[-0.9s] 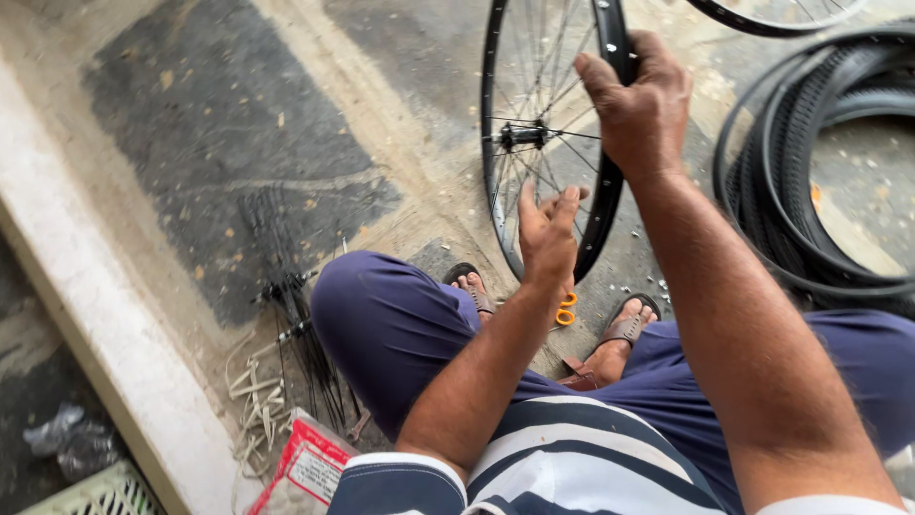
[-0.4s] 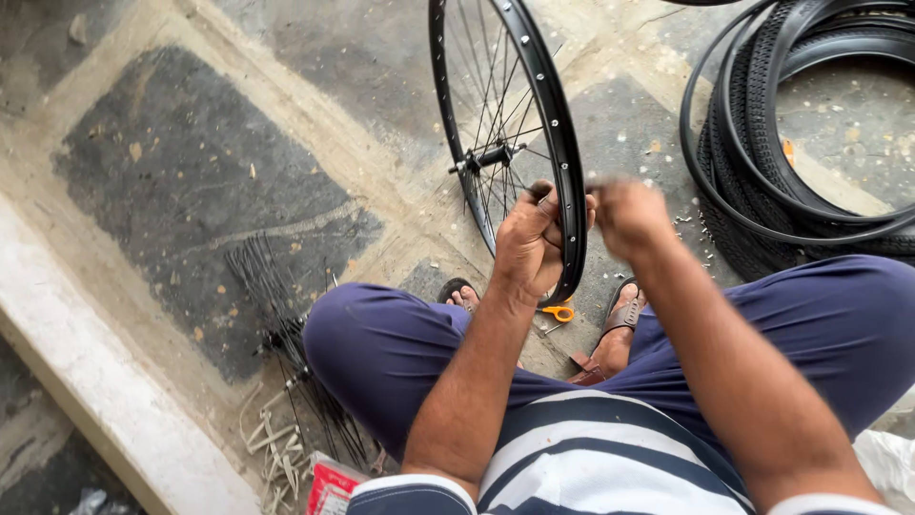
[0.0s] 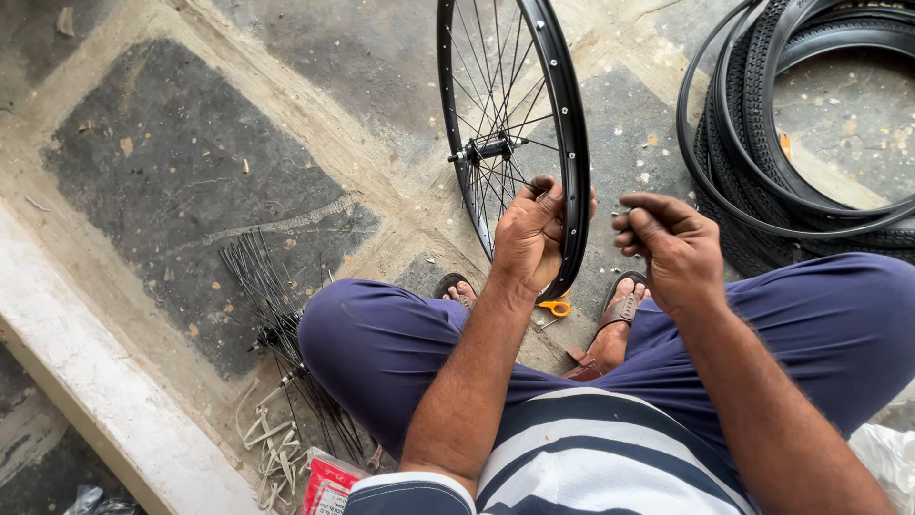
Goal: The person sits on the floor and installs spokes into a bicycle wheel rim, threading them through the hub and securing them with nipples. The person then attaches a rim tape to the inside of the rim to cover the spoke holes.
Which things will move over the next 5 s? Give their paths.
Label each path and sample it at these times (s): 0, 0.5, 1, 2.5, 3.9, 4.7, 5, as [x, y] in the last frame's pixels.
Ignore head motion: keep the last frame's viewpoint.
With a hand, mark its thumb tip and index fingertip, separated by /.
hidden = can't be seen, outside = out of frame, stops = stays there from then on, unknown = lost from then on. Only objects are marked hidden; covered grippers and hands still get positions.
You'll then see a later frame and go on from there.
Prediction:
black spoked bicycle wheel: [512, 140] [509, 140] [510, 130] [544, 122] [557, 103] [548, 130] [543, 138]
small silver spoke nipple: [623, 212] [584, 199] hidden hidden hidden hidden hidden
left hand: [552, 188]/[551, 179] [547, 187]/[546, 177] [551, 187]/[547, 170] [551, 219]/[548, 182] [573, 163]/[569, 154] [583, 190]/[577, 166] [601, 185]/[589, 172]
right hand: [636, 213]/[625, 202] [587, 212]/[590, 200] [576, 193]/[578, 184] [686, 311]/[719, 291] [712, 235]/[707, 229] [870, 62]/[836, 77] [621, 87]/[627, 108]

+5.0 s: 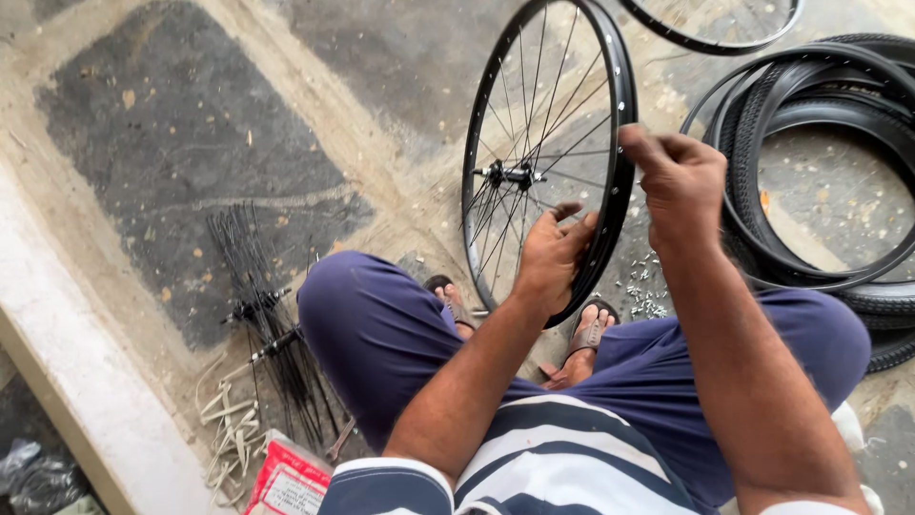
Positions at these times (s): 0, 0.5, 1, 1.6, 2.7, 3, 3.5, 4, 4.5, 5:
black spoked bicycle wheel: [548, 164] [521, 165] [528, 167] [532, 172] [524, 165] [525, 165] [526, 167] [528, 156] stops
handful of silver spoke nipples: hidden hidden hidden [608, 227] [621, 284] [622, 289] hidden hidden hidden hidden
small silver spoke nipple: hidden hidden hidden hidden [621, 256] [611, 257] [588, 252] hidden hidden hidden
left hand: [594, 217]/[584, 203] [550, 205]/[552, 207] [536, 235]/[532, 227] [562, 228]/[564, 222] [559, 219]/[559, 213] [560, 218]/[562, 213] [560, 219]/[562, 210] [563, 214]/[563, 208] stops
right hand: [627, 130]/[629, 150] [559, 119]/[579, 155] [566, 104]/[589, 135] [617, 215]/[611, 203] [623, 264]/[620, 249] [623, 260]/[617, 257] [593, 259]/[594, 250] [578, 238]/[584, 225] stops

